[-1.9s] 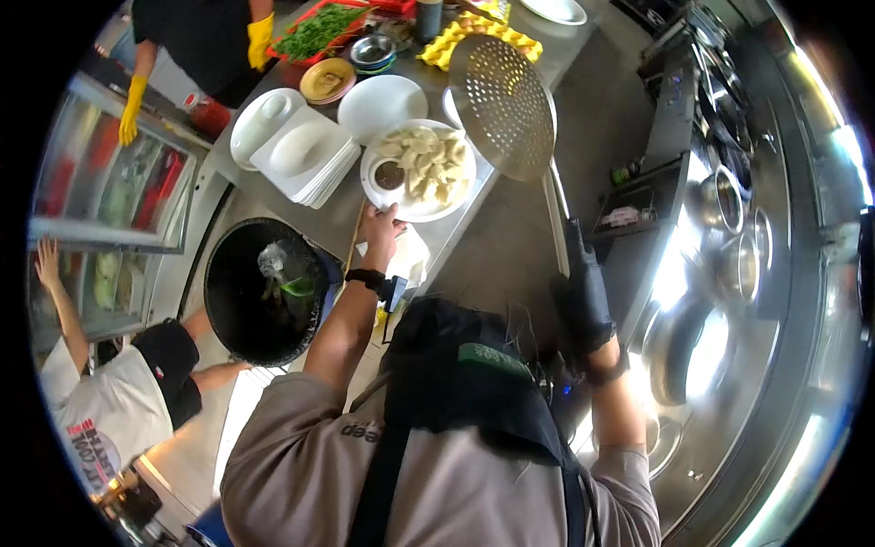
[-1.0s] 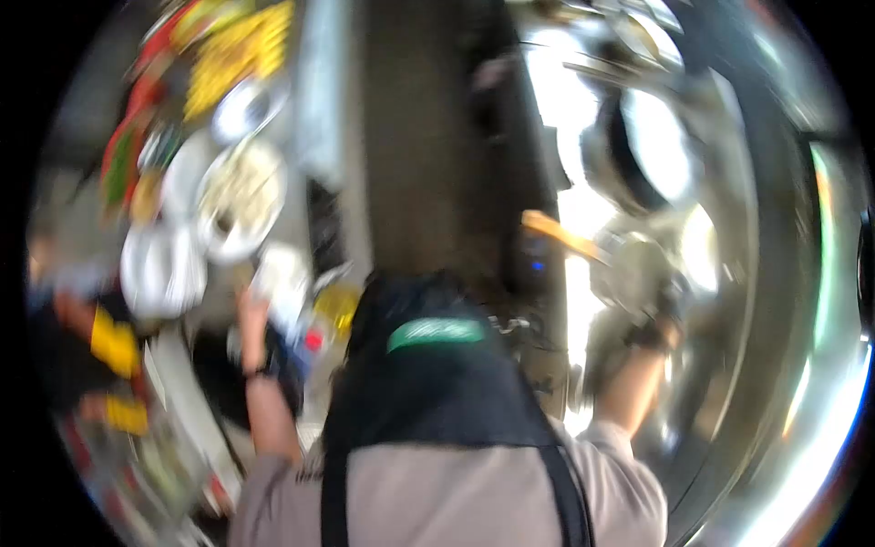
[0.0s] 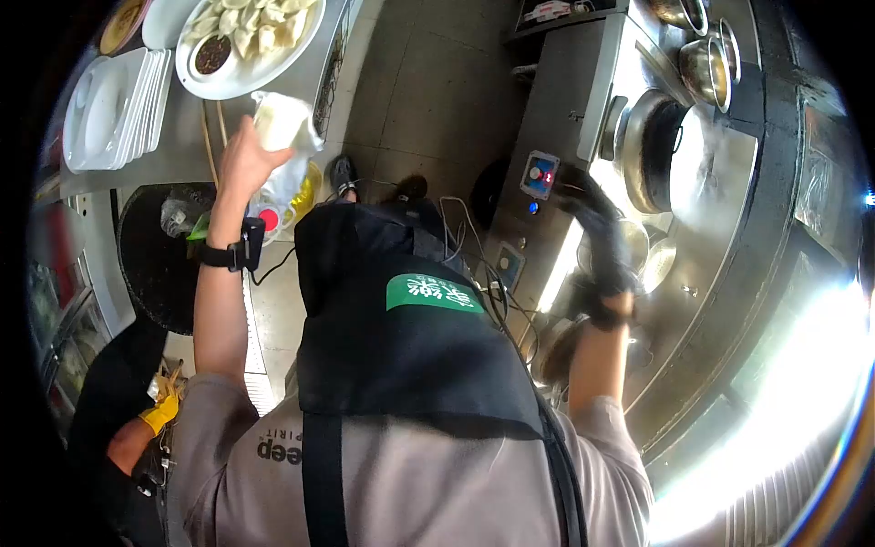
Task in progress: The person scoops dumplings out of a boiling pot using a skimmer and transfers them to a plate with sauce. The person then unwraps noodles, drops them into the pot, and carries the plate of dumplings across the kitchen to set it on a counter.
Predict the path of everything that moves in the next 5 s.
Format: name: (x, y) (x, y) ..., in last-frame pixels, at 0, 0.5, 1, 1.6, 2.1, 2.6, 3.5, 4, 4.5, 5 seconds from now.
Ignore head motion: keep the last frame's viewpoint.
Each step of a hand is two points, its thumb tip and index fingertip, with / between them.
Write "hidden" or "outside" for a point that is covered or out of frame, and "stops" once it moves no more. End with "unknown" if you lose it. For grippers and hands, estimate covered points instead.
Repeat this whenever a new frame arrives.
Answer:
bundle of yellow noodles: (282, 126) (313, 168) (326, 298) (228, 441) (181, 446) (214, 458) (758, 269) (801, 182) (796, 187) (805, 166)
clear plastic noodle bag: (286, 141) (311, 183) (330, 272) (227, 395) (206, 216) stops
left hand: (287, 152)/(257, 130) (205, 206)/(184, 183) (302, 455)/(276, 443) (241, 515)/(231, 506) (192, 506)/(184, 498) (242, 534)/(234, 528) (781, 310)/(774, 300) (814, 180)/(807, 186) (806, 191)/(801, 191) (807, 165)/(805, 168)
right hand: (572, 201)/(577, 173) (294, 191)/(295, 175) (348, 397)/(334, 382) (246, 499)/(240, 493) (186, 499)/(174, 483) (229, 533)/(214, 519) (781, 320)/(784, 292) (814, 198)/(812, 191) (799, 199)/(797, 194) (808, 173)/(807, 173)

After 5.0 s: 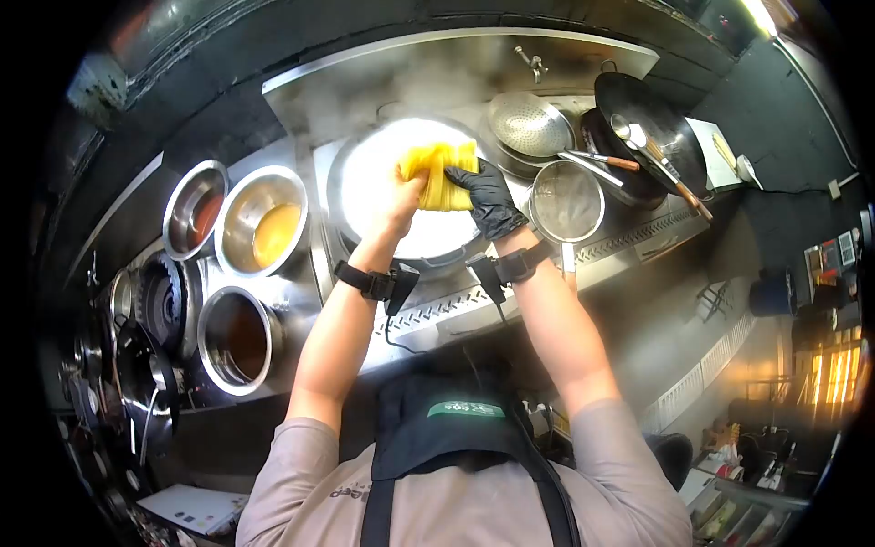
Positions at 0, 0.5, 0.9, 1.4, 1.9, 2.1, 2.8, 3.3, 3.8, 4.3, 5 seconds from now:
white plate of dumplings with sauce: (612, 527) (612, 527) (612, 527) (612, 527) (612, 527) (612, 527) (580, 500) (580, 501) (624, 489) (704, 433) (766, 393)
bundle of yellow noodles: (440, 175) (417, 139) (411, 141) (435, 173) hidden hidden hidden hidden hidden hidden hidden
left hand: (425, 167)/(429, 157) (413, 136)/(414, 133) (406, 142)/(413, 132) (411, 110)/(394, 105) (690, 357)/(693, 349) (704, 441)/(702, 442) (665, 516)/(662, 516) (669, 513)/(666, 515) (734, 465)/(729, 468) (786, 399)/(780, 406) (817, 365)/(815, 369)
right hand: (452, 164)/(446, 158) (427, 135)/(426, 130) (423, 145)/(424, 136) (489, 128)/(487, 109) (675, 410)/(668, 399) (671, 464)/(670, 455) (620, 528)/(618, 527) (625, 527)/(622, 528) (694, 494)/(693, 493) (768, 440)/(764, 443) (807, 403)/(806, 401)

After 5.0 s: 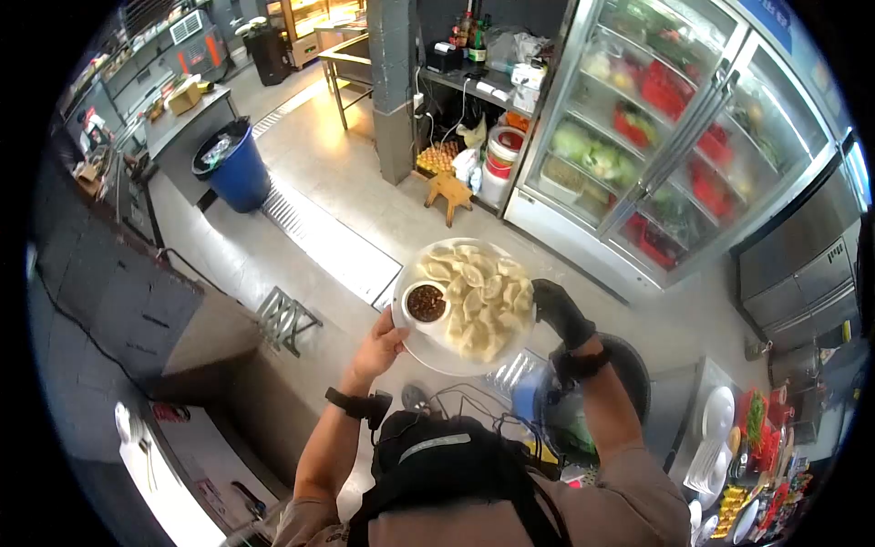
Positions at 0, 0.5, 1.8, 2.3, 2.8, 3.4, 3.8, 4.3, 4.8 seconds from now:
white plate of dumplings with sauce: (463, 306) (376, 137) (306, 38) (290, 51) (271, 40) (277, 25) (288, 12) outside outside
left hand: (408, 326)/(410, 297) (337, 113)/(342, 106) (301, 32)/(299, 33) (280, 36)/(278, 38) (263, 31)/(262, 32) (268, 16)/(268, 17) (280, 5)/(280, 5) outside outside
right hand: (533, 290)/(523, 288) (418, 88)/(411, 91) (452, 28)/(452, 32) (401, 57)/(401, 60) (348, 37)/(346, 39) (304, 9)/(302, 10) (314, 7)/(313, 8) outside outside

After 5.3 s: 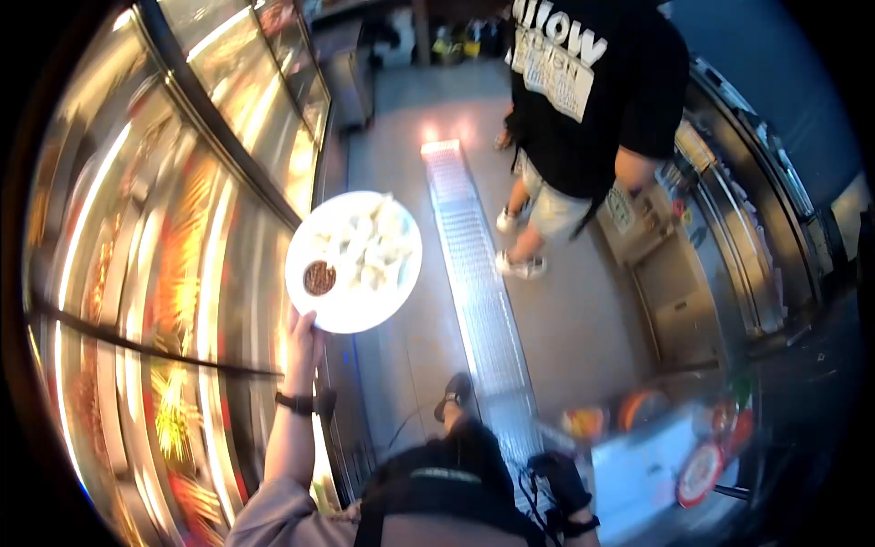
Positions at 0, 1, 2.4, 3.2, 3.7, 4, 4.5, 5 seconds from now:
white plate of dumplings with sauce: (354, 261) (378, 13) outside outside outside outside outside hidden
left hand: (313, 308)/(307, 279) (357, 27)/(358, 23) outside outside outside outside outside outside
right hand: (535, 463)/(529, 459) (443, 71)/(441, 71) outside outside outside outside outside outside

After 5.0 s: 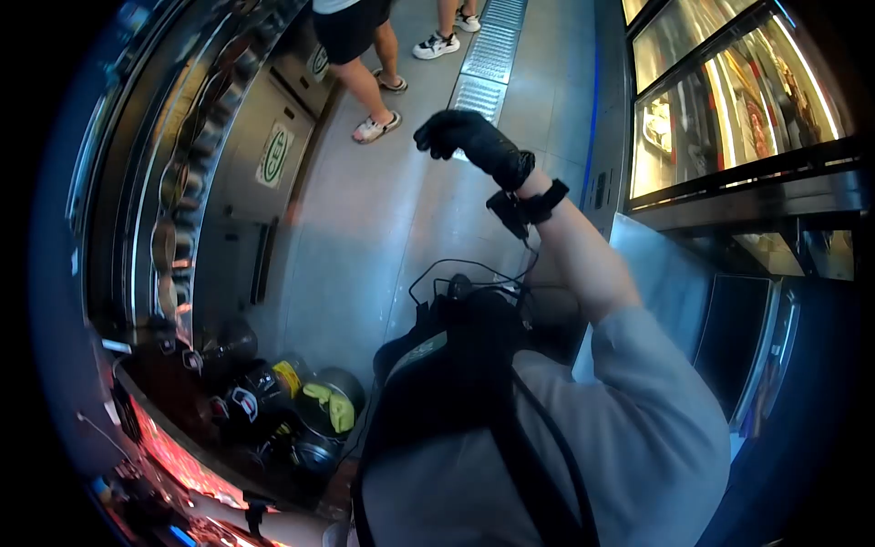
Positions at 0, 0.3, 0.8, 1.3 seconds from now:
left hand: (192, 477)/(179, 474) (199, 250)/(198, 239) outside outside
right hand: (436, 137)/(420, 138) (523, 55)/(510, 51) (631, 9)/(626, 4) outside

